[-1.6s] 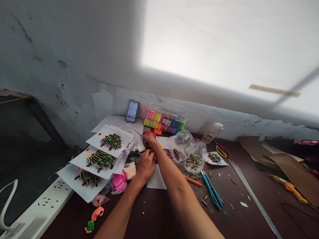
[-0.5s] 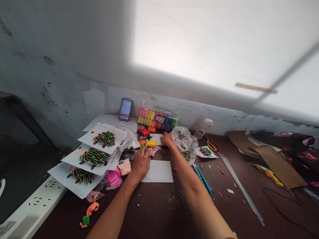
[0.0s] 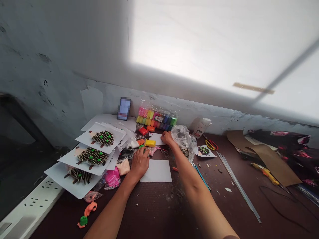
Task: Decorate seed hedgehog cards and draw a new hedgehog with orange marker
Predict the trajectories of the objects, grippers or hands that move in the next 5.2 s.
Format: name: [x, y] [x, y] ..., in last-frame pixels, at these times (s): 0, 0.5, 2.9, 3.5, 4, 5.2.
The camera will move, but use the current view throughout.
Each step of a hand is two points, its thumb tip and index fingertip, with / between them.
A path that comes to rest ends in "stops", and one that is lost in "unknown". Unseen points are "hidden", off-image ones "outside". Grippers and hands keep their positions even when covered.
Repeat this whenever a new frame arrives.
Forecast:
left hand: [147, 157]/[150, 152] [146, 157]/[150, 152] [157, 166]/[159, 160] [156, 168]/[160, 162] [158, 170]/[159, 167] [157, 168]/[157, 164]

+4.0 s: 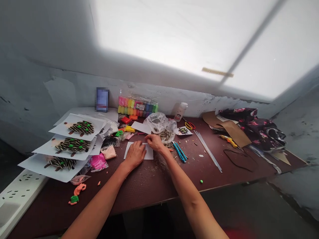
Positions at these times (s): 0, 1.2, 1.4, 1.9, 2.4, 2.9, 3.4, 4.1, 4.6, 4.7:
orange marker: [170, 150] [170, 150] [170, 150] [170, 150] [165, 148] [160, 145] [152, 143] [142, 145] [139, 146] [139, 145]
left hand: [144, 150]/[145, 148] [143, 149]/[143, 146] [142, 148]/[142, 144] [146, 153]/[147, 146] [146, 153]/[146, 144] [146, 154]/[144, 146] [135, 155]/[134, 148] [129, 155]/[130, 151] stops
right hand: [149, 139]/[143, 138] [157, 136]/[157, 135] [152, 135]/[151, 134] [146, 133]/[146, 128] [159, 141]/[156, 141] [165, 147]/[163, 147] [145, 141]/[149, 142] [135, 143]/[136, 146] [133, 145]/[132, 149] [132, 145]/[132, 149]

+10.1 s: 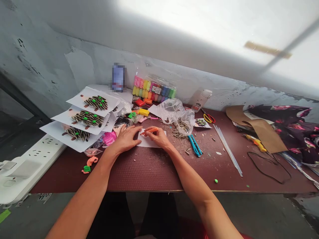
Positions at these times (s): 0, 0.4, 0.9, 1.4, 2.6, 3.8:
orange marker: [151, 131] [151, 131] [150, 131] [151, 131] [155, 130] [159, 125]
right hand: [144, 131]/[142, 134] [144, 132]/[143, 135] [144, 131]/[142, 134] [145, 132]/[143, 135] [149, 130]/[148, 134] [159, 133]/[154, 129]

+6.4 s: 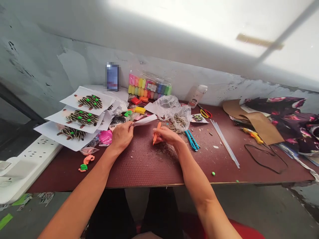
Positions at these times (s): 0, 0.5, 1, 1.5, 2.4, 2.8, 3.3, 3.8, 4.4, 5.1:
white drawing card: [145, 120] [150, 138] [149, 140] [149, 140] [149, 140] [149, 140] [148, 140] [145, 142] stops
orange marker: [157, 133] [167, 120] [153, 128] [155, 128] [155, 128] [156, 127] [155, 127] [155, 126] [147, 128] [146, 128]
left hand: [132, 125]/[134, 126] [138, 134]/[142, 131] [139, 137]/[138, 132] [141, 140]/[142, 134] [140, 145]/[141, 139] [141, 144]/[142, 140] [138, 139]/[143, 132] [136, 130]/[139, 130] [134, 135]/[140, 133] [134, 136]/[140, 132]
right hand: [153, 126]/[156, 134] [164, 115]/[162, 122] [147, 128]/[148, 131] [150, 128]/[150, 130] [150, 127]/[150, 133] [150, 124]/[152, 130] [149, 128]/[150, 130] [148, 126]/[150, 131] [141, 129]/[140, 133] [140, 130]/[138, 134]

